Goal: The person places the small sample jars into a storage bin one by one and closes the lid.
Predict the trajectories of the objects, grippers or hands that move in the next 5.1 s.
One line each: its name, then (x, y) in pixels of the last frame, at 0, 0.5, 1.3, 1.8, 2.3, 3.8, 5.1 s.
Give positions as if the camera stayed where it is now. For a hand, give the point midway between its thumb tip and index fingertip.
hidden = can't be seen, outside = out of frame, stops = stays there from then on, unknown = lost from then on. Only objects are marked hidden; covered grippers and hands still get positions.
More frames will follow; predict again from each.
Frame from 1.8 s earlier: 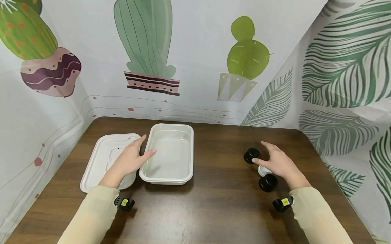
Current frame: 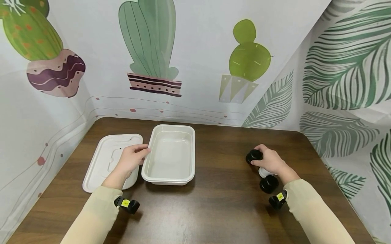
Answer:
small black jar: (254, 157) (256, 152) (253, 145) (249, 143) (247, 142) (230, 139) (210, 137)
right hand: (255, 155) (257, 150) (254, 143) (251, 141) (247, 140) (231, 136) (210, 136)

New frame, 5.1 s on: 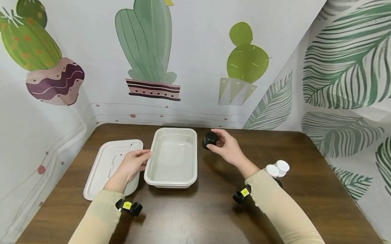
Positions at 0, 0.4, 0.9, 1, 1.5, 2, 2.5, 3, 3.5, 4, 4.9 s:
small black jar: (210, 140) (204, 139) (196, 138) (194, 139) (185, 139) (180, 138) (175, 136) (171, 134) (171, 134) (171, 135) (169, 142)
right hand: (210, 139) (204, 137) (196, 137) (195, 137) (186, 138) (180, 136) (174, 134) (170, 133) (171, 133) (170, 135) (169, 141)

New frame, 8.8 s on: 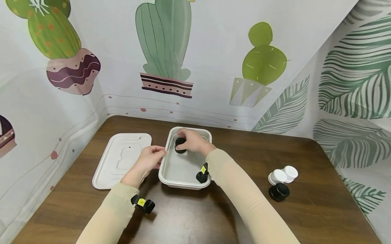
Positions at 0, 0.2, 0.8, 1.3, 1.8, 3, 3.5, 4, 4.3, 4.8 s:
right hand: (177, 141) (177, 141) (180, 137) (184, 137) (189, 138) (207, 139) (216, 141) (223, 143) (229, 144) (239, 147)

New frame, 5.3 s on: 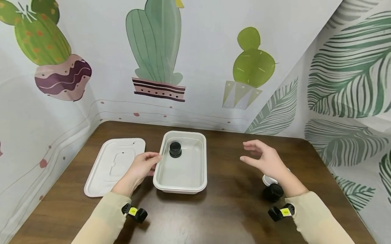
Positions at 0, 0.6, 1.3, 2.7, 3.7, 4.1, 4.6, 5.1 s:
right hand: (244, 152) (256, 160) (264, 173) (269, 181) (271, 185) (270, 192) (271, 193) (268, 188)

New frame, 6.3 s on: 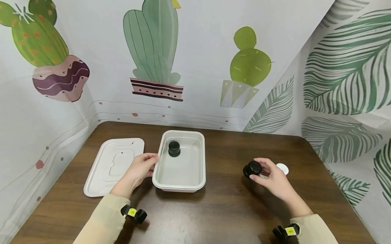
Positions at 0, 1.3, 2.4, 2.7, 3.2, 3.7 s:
small black jar: (252, 169) (242, 162) (231, 157) (228, 155) (223, 154) (218, 151)
right hand: (254, 169) (242, 161) (232, 155) (229, 154) (223, 152) (219, 149)

